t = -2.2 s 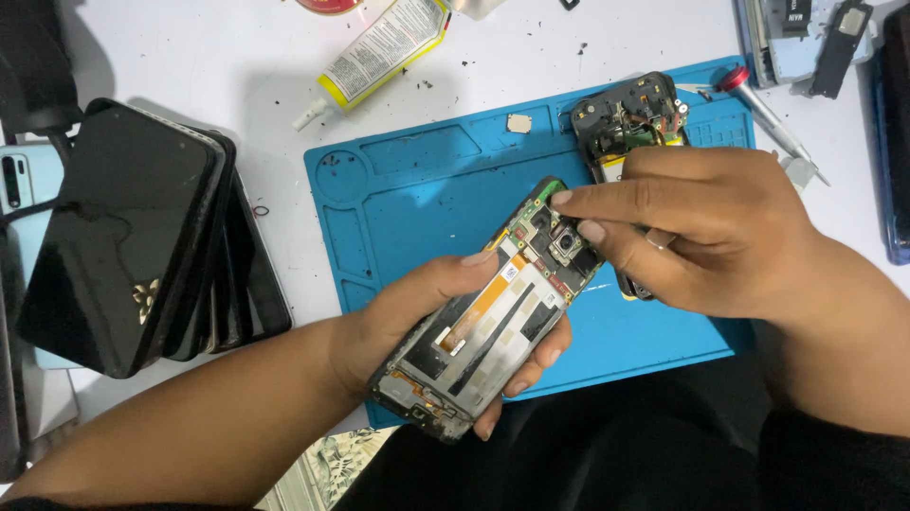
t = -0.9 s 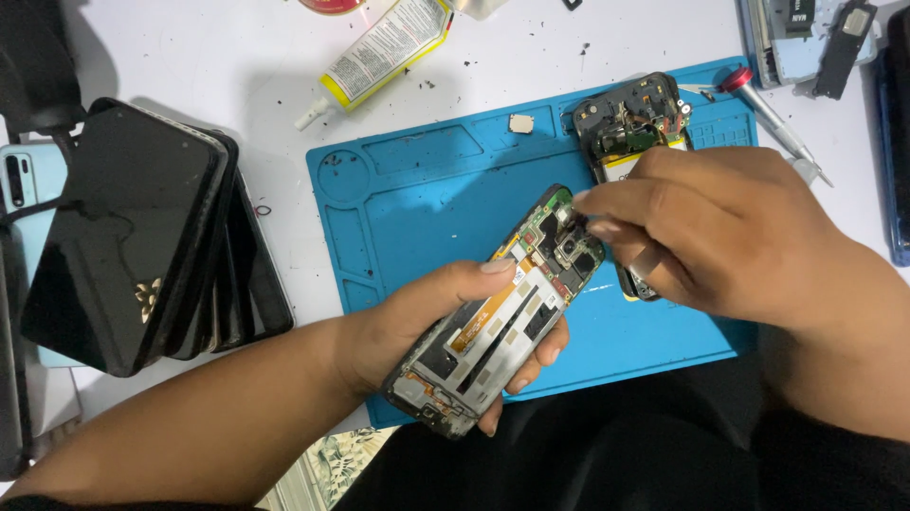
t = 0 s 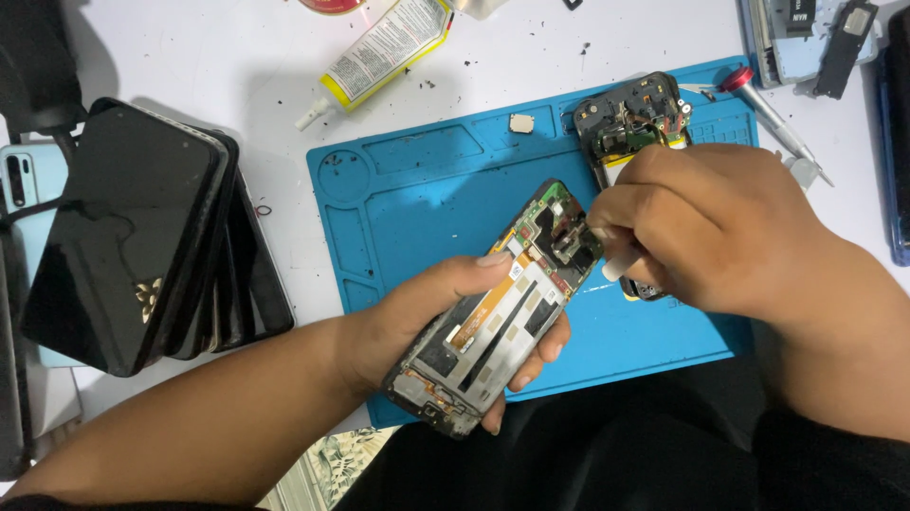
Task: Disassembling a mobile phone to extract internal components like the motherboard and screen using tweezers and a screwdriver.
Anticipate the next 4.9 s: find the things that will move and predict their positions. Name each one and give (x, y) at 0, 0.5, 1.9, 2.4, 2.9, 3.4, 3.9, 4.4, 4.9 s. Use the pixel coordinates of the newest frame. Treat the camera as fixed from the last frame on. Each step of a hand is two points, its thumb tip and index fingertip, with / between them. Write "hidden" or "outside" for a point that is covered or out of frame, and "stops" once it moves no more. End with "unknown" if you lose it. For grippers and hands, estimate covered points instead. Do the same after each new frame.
opened phone frame with orange flex cable: (493, 309) (500, 257) (513, 253) (501, 270) stops
curved metal tweezers: (617, 264) (739, 104) (747, 149) (743, 134) (694, 179) (679, 172) (679, 143) (679, 176) (667, 148)
green motherboard: (555, 236) (509, 169) (516, 178) (493, 195) (490, 203) (485, 200) stops
small camera module: (586, 233) (664, 110) (638, 170) (638, 170) hidden hidden hidden hidden hidden
left hand: (507, 260)/(560, 308) (487, 228)/(561, 207) (513, 254)/(562, 185) (489, 218)/(550, 185) (482, 209)/(550, 186) (480, 211)/(552, 183) (476, 202)/(551, 182) (474, 205)/(539, 170) (477, 204)/(545, 179)
right hand: (614, 209)/(611, 221) (713, 107)/(725, 113) (885, 75)/(763, 99) (687, 157)/(727, 99) (632, 191)/(653, 170) (627, 181)/(634, 164) (645, 168)/(640, 141) (626, 182)/(639, 162) (632, 172)/(626, 146)

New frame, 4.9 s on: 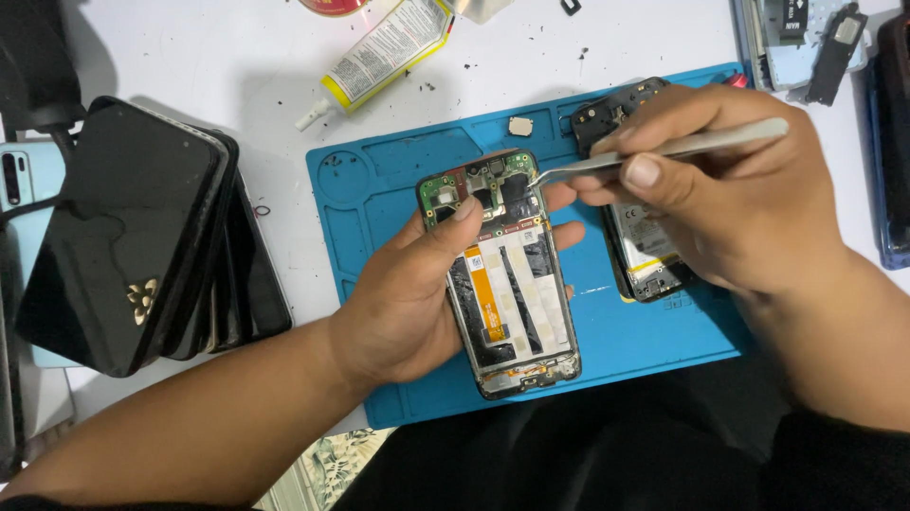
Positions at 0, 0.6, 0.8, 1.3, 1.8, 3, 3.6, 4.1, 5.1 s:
curved metal tweezers: (661, 150) (715, 159) (689, 168) (635, 185) (606, 195) (689, 195) (676, 188) (668, 167) (679, 172)
green motherboard: (483, 196) (491, 206) (488, 202) (497, 209) (497, 206) (482, 196) (486, 197) (478, 199) (492, 210)
left hand: (475, 204)/(542, 180) (484, 215)/(545, 187) (481, 212)/(540, 179) (492, 218)/(546, 195) (488, 214)/(542, 198) (467, 200)/(542, 180) (469, 207)/(538, 182) (380, 172)/(560, 193) (518, 261)/(499, 166)
right hand: (627, 174)/(621, 149) (716, 124)/(647, 121) (708, 134)/(637, 130) (580, 209)/(579, 209) (587, 212)/(586, 219) (753, 174)/(683, 183) (738, 161)/(666, 170) (738, 133)/(670, 147) (763, 118)/(678, 146)

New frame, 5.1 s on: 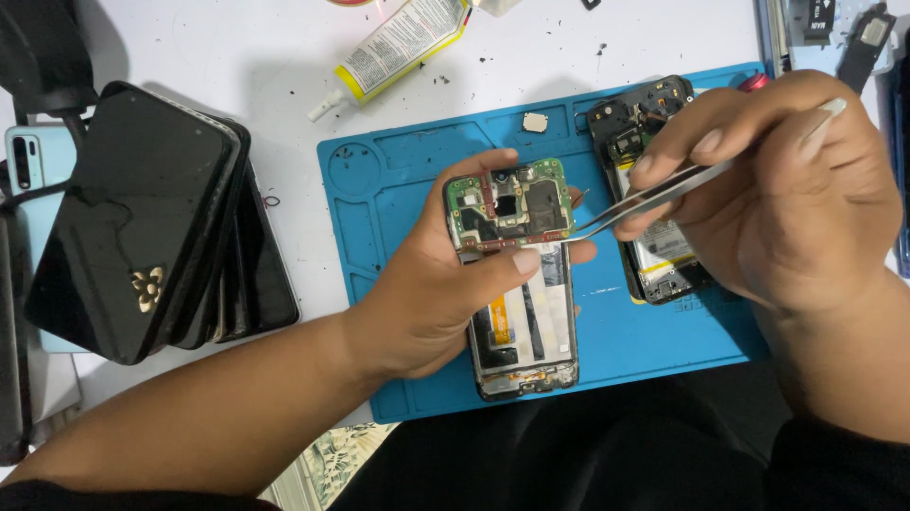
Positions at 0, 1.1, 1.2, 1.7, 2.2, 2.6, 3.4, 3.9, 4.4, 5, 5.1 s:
curved metal tweezers: (704, 173) (650, 233) (657, 225) (767, 102) (815, 102) (790, 77) (791, 86) (792, 91) (747, 112) (787, 95) (808, 101)
green motherboard: (509, 207) (517, 216) (525, 204) (620, 119) (685, 169) (682, 145) (699, 124) (666, 135) (659, 138) (665, 151) (672, 164)
left hand: (534, 260)/(516, 162) (539, 265)/(533, 174) (542, 264)/(542, 173) (547, 264)/(554, 180) (541, 265)/(547, 175) (537, 266)/(545, 175) (534, 261)/(544, 176) (535, 261)/(547, 178) stops
right hand: (797, 120)/(703, 147) (574, 245)/(583, 212) (589, 222)/(593, 199) (694, 107)/(694, 126) (742, 125)/(754, 177) (747, 95)/(747, 118) (764, 119)/(782, 109) (712, 129)/(730, 130) (699, 145)/(720, 136) (717, 126)/(730, 130) (726, 136)/(734, 146)

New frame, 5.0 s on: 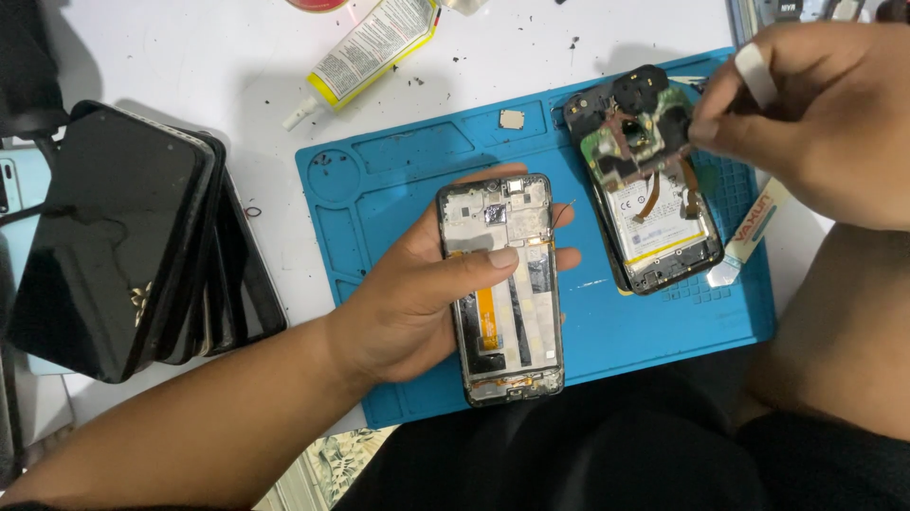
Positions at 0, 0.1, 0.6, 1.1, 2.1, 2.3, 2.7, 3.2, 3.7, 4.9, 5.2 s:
opened phone frame with orange flex cable: (500, 290) (501, 291) (499, 290) (498, 289) (497, 282) (498, 282) (505, 292) (506, 318) (508, 318) (504, 328) (506, 335)
curved metal tweezers: (756, 78) (777, 83) (769, 134) (758, 136) (720, 194) (716, 167) (696, 154) (703, 148) (703, 156) (708, 167) (692, 167)
green motherboard: (640, 141) (647, 153) (659, 178) (653, 179) (638, 175) (638, 175) hidden hidden hidden hidden hidden
tiny earpiece speaker: (515, 186) (516, 186) (514, 186) (510, 182) (505, 175) (504, 173) (515, 182) (523, 198) (526, 199) (524, 203) (528, 214)
left hand: (509, 260)/(522, 176) (511, 259)/(523, 176) (509, 258)/(522, 178) (507, 270)/(520, 175) (404, 175)/(521, 165) (405, 173)/(518, 164) (427, 180)/(535, 160) (459, 197)/(547, 170) (462, 200)/(548, 173) (470, 203)/(553, 180) (475, 211)/(559, 191)
right hand: (690, 112)/(702, 116) (700, 122)/(707, 131) (723, 152)/(697, 154) (712, 146)/(686, 146) (854, 192)/(746, 154) (759, 160)/(713, 139) (664, 181)/(671, 142) (679, 172)/(688, 134) (677, 180)/(686, 143) (685, 187)/(692, 153) (668, 194)/(676, 156)

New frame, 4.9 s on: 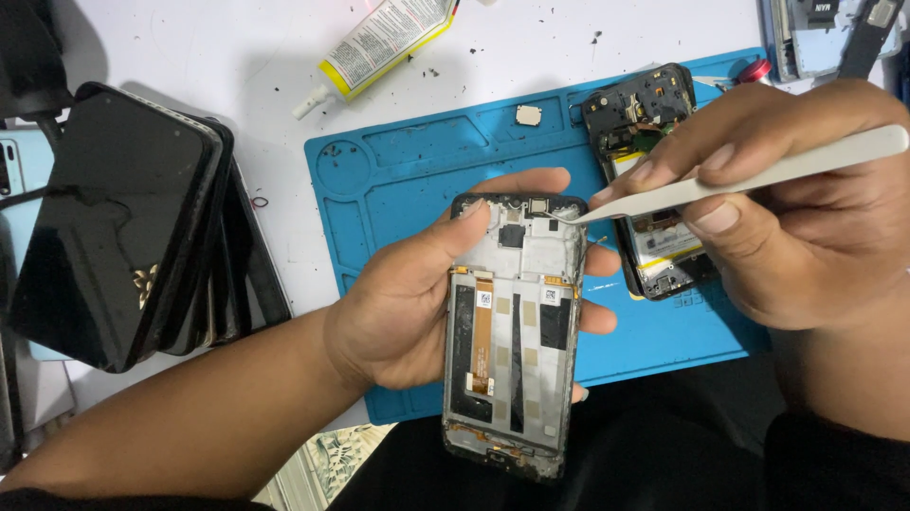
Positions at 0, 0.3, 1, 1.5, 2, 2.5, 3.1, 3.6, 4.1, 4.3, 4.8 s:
opened phone frame with orange flex cable: (513, 334) (515, 341) (521, 327) (520, 314) (515, 305) (516, 302) (510, 289) (506, 303) (503, 314) (504, 312) (497, 292)
curved metal tweezers: (737, 177) (720, 177) (704, 166) (698, 131) (695, 136) (685, 132) (657, 124) (636, 126) (633, 140) (639, 145) (640, 175)
tiny earpiece speaker: (539, 206) (543, 218) (545, 214) (544, 202) (537, 197) (536, 194) (518, 176) (516, 194) (514, 210) (514, 207) (495, 194)
left hand: (483, 205)/(569, 183) (488, 213)/(575, 194) (491, 216)/(570, 192) (489, 211)/(557, 180) (485, 206)/(548, 170) (486, 208)/(548, 168) (474, 193)/(522, 152) (496, 217)/(520, 178) (500, 221)/(520, 200) (497, 218)/(517, 200) (476, 205)/(486, 183)
right hand: (711, 198)/(721, 162) (693, 204)/(704, 164) (687, 177)/(710, 145) (690, 142)/(701, 108) (679, 147)/(691, 114) (668, 144)/(682, 111) (653, 138)/(674, 102) (633, 136)/(629, 109) (632, 156)/(644, 116) (637, 160)/(651, 118) (621, 182)/(675, 151)

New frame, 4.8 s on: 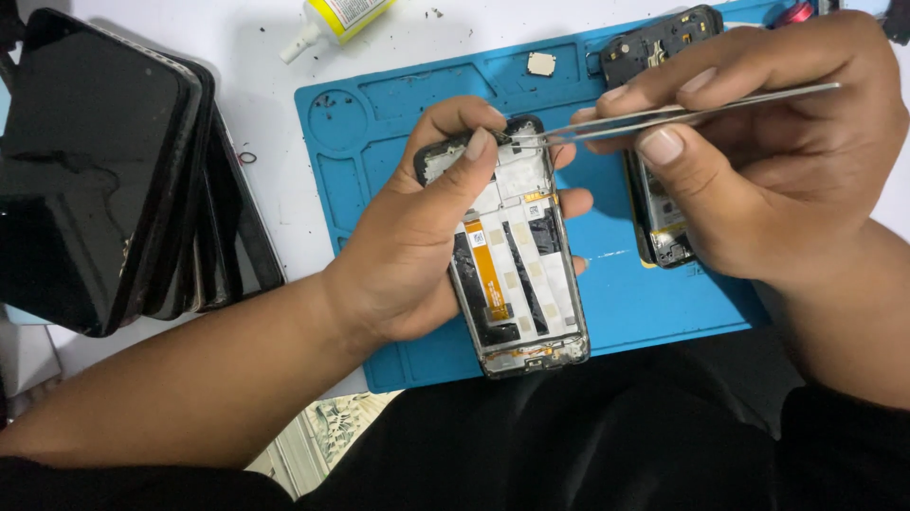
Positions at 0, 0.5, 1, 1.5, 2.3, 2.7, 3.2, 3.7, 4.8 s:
curved metal tweezers: (671, 116) (673, 120) (740, 58) (765, 31) hidden hidden hidden hidden hidden
green motherboard: hidden hidden (694, 147) (694, 147) (694, 147) (694, 147) (675, 137) (705, 105) hidden
black phone housing with battery: (660, 139) (660, 139) (660, 139) (660, 139) (660, 139) (660, 139) (665, 122) (693, 92) outside
tiny earpiece speaker: (505, 141) (507, 141) (548, 115) (683, 73) hidden hidden hidden hidden hidden
left hand: (484, 151)/(496, 129) (488, 157)/(501, 132) (478, 141)/(515, 94) (480, 137)/(521, 94) (473, 133)/(509, 85) (448, 117)/(492, 80) (447, 120)/(490, 83) (448, 122)/(492, 85) (438, 125)/(492, 85)
right hand: (648, 127)/(715, 86) (657, 129)/(718, 90) (728, 73)/(785, 30) outside outside (664, 177)/(808, 139) (639, 177)/(736, 144) (656, 149)/(785, 97) outside

